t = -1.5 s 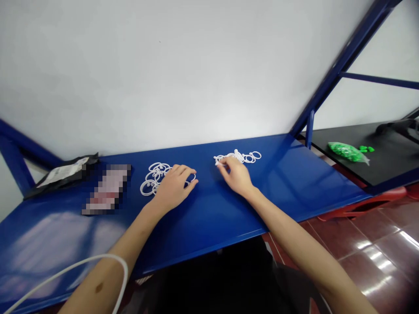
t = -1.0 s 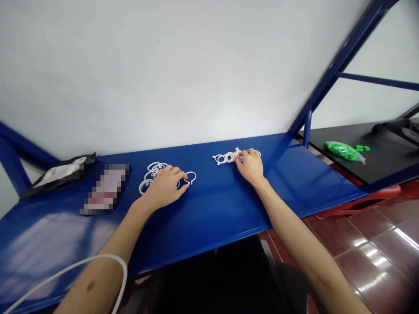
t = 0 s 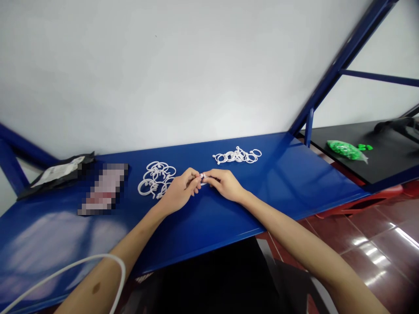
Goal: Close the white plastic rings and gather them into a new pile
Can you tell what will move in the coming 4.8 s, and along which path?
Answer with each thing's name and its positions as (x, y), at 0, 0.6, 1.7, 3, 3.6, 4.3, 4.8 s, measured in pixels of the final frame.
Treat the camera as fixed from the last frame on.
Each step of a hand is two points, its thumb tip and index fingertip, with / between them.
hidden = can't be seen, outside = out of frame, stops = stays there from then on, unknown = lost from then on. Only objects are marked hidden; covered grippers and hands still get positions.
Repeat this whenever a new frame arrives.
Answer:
white plastic ring: (202, 179) (203, 186) (249, 166) stops
white plastic ring: hidden (172, 184) (186, 175) (201, 182) (236, 163) stops
white plastic ring: hidden hidden hidden (171, 173) (177, 175) (205, 179) (203, 178)
left hand: (201, 178)/(200, 181) (197, 186)/(201, 189) (183, 171)/(184, 172) (200, 183)/(200, 183) (181, 179)/(180, 180) (198, 184)/(202, 186) (200, 179)/(200, 179)
right hand: (204, 179)/(201, 181) (205, 185)/(206, 189) (202, 181)/(199, 176) (202, 182)/(202, 185) (237, 159)/(238, 161) (206, 174)/(203, 172) (207, 174)/(203, 174)

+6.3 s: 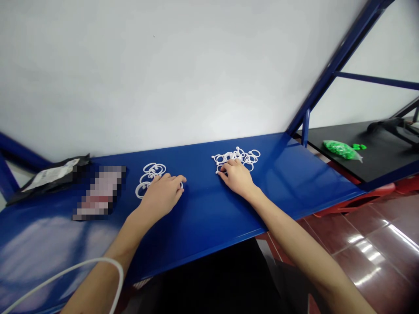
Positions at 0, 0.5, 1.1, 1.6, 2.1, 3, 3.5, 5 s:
white plastic ring: hidden (175, 175) (194, 178) (200, 182) (199, 185) (219, 167) hidden (224, 166)
white plastic ring: hidden hidden hidden (164, 187) (164, 187) (176, 184) (182, 183) (199, 182)
left hand: (181, 186)/(186, 184) (177, 176)/(180, 174) (195, 182)/(198, 177) (197, 181)/(195, 179) (199, 178)/(197, 181) (188, 182)/(179, 181) (182, 188)/(188, 185) (195, 181)/(196, 184)
right hand: (219, 172)/(222, 173) (215, 174)/(216, 174) (216, 173)/(216, 169) (202, 182)/(201, 178) (200, 184)/(202, 184) (216, 171)/(216, 171) (221, 170)/(219, 170) (202, 181)/(199, 180)

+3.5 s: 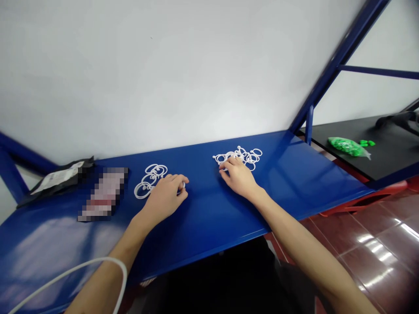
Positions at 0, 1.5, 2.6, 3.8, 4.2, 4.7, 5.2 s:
white plastic ring: (182, 184) (198, 183) (235, 162) (231, 167) hidden hidden hidden
white plastic ring: hidden (171, 180) (174, 180) (206, 191) (202, 190) (198, 184) (200, 186)
left hand: (183, 189)/(188, 186) (195, 181)/(196, 184) (180, 185)/(176, 186) (199, 179)/(201, 189) (202, 184)/(202, 184) (197, 183)/(195, 185) (197, 185)/(201, 188)
right hand: (221, 170)/(219, 170) (203, 181)/(200, 181) (232, 162)/(232, 161) (206, 186)/(195, 188) (206, 187)/(193, 184) (202, 182)/(198, 184) (201, 189)/(200, 190)

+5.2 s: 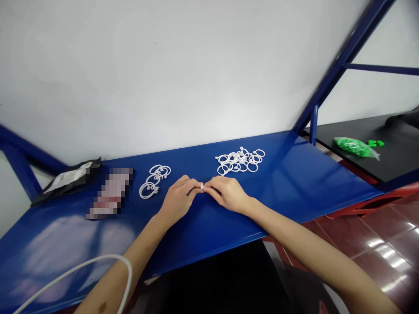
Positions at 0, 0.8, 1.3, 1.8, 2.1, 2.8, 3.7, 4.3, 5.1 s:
white plastic ring: (202, 187) (235, 164) hidden hidden hidden hidden hidden hidden hidden
white plastic ring: (156, 171) (156, 171) (205, 187) (203, 188) (206, 191) (240, 164) hidden hidden hidden
white plastic ring: hidden hidden (154, 171) (154, 171) (154, 171) (154, 171) (203, 183) (204, 189) (218, 166)
white plastic ring: hidden hidden (159, 174) (159, 174) (159, 174) (159, 174) (159, 174) (159, 174) (172, 169)
white plastic ring: hidden hidden hidden hidden hidden hidden (149, 182) (149, 182) (166, 178)
left hand: (200, 186)/(203, 188) (165, 177)/(163, 178) (201, 185)/(200, 187) (202, 186)/(202, 185) (204, 188)/(206, 186) (161, 173)/(159, 175) (201, 183)/(199, 183) (200, 188)/(204, 192) (173, 174)/(173, 175)
right hand: (203, 190)/(202, 190) (232, 165)/(231, 164) (203, 187)/(201, 192) (206, 185)/(205, 189) (206, 187)/(204, 191) (239, 164)/(239, 164) (205, 183)/(204, 184) (206, 191)/(205, 193) (220, 170)/(218, 169)

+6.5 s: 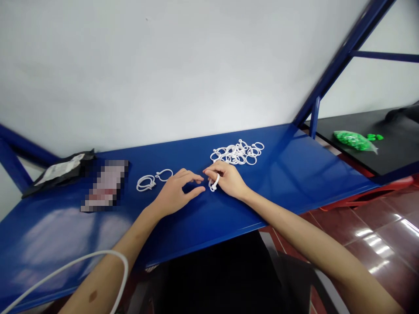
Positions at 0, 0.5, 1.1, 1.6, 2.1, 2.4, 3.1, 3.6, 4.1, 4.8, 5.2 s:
white plastic ring: (215, 181) (211, 182) (202, 177) (200, 179) (202, 173) (231, 153) hidden hidden hidden hidden hidden
white plastic ring: (165, 175) (165, 175) (165, 175) (165, 175) (165, 175) (168, 174) (195, 172) (201, 182) (201, 181) (219, 160) (234, 154)
left hand: (204, 187)/(203, 182) (208, 186)/(207, 189) (199, 174)/(200, 171) (199, 177)/(202, 178) (196, 175)/(200, 168) (177, 174)/(168, 176) (191, 171)/(190, 176) (199, 177)/(199, 182) (199, 178)/(198, 178) (177, 169)/(170, 163) (166, 174)/(172, 170)
right hand: (206, 171)/(204, 176) (205, 175)/(202, 180) (206, 172)/(205, 170) (202, 182)/(204, 185) (205, 174)/(206, 175) (229, 155)/(227, 153) (206, 175)/(201, 168) (201, 181)/(201, 179) (202, 180)/(202, 181) (216, 162)/(216, 163) (232, 154)/(231, 153)

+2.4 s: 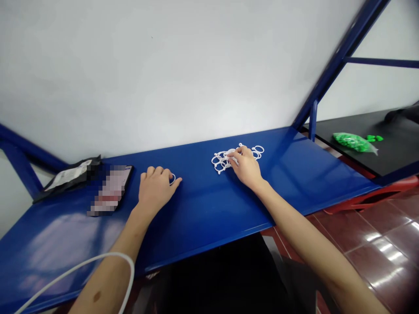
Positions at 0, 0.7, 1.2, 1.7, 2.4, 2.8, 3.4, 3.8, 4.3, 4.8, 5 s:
white plastic ring: (172, 178) (197, 175) (202, 185) (203, 184) (220, 163) (235, 157) hidden hidden hidden hidden hidden
white plastic ring: (150, 185) (150, 185) (150, 185) (150, 185) hidden hidden (178, 175) (183, 170) (201, 175) stops
white plastic ring: (149, 189) (149, 189) (149, 189) (149, 189) hidden hidden (175, 179) (183, 174) (196, 179) (190, 182) (188, 182)
left hand: (179, 177)/(171, 180) (193, 175)/(192, 179) (201, 180)/(201, 185) (201, 181)/(200, 182) (180, 173)/(173, 167) (169, 178)/(174, 174) (179, 180)/(177, 181) (181, 174)/(180, 175) (197, 183)/(200, 183) (195, 184)/(197, 172) (196, 179)/(197, 173)
right hand: (230, 158)/(228, 156) (208, 179)/(203, 171) (203, 184)/(203, 182) (204, 183)/(204, 184) (217, 166)/(217, 166) (233, 158)/(231, 157) (217, 169)/(215, 169) (211, 178)/(209, 178) (205, 184)/(199, 175) (207, 183)/(206, 181) (206, 183)/(205, 181)

